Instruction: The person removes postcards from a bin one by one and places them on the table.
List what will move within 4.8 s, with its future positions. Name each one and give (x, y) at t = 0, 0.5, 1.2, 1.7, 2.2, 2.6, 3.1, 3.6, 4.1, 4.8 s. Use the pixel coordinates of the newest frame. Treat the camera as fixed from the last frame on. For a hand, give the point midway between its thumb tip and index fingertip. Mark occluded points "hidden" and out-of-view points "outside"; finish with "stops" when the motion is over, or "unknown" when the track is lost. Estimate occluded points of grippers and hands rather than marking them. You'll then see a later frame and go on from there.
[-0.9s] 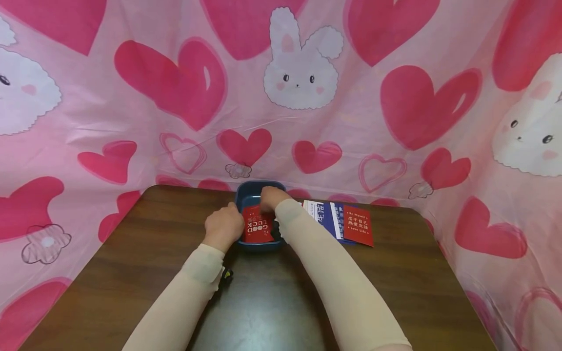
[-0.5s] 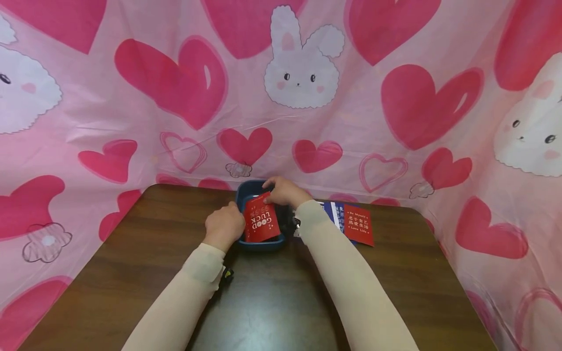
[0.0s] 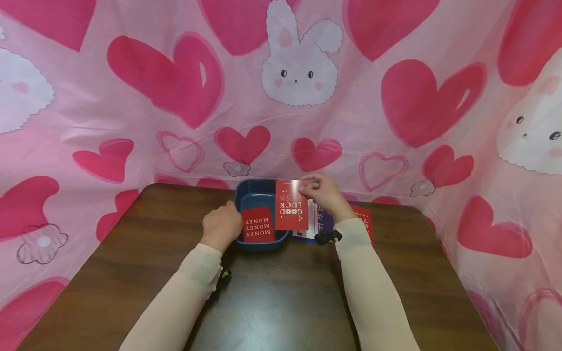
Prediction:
red GOOD LUCK postcard: (292, 205) (328, 202) (356, 212) (361, 222) stops
right hand: (300, 185) (335, 181) (366, 193) (374, 207) (371, 210) (369, 211) (332, 194) (272, 196) (256, 214) (261, 217)

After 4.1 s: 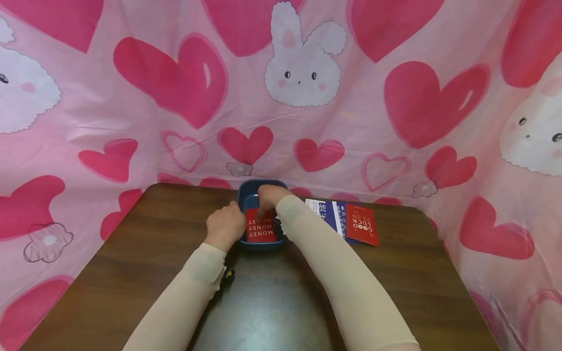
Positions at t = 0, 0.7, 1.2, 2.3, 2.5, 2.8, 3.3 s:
red MONEY postcard: (260, 225) (259, 225) (264, 215) (355, 210) (364, 214) (367, 221) (362, 223)
right hand: (258, 214) (263, 217) (266, 196) (361, 188) (372, 196) (376, 205) (373, 210)

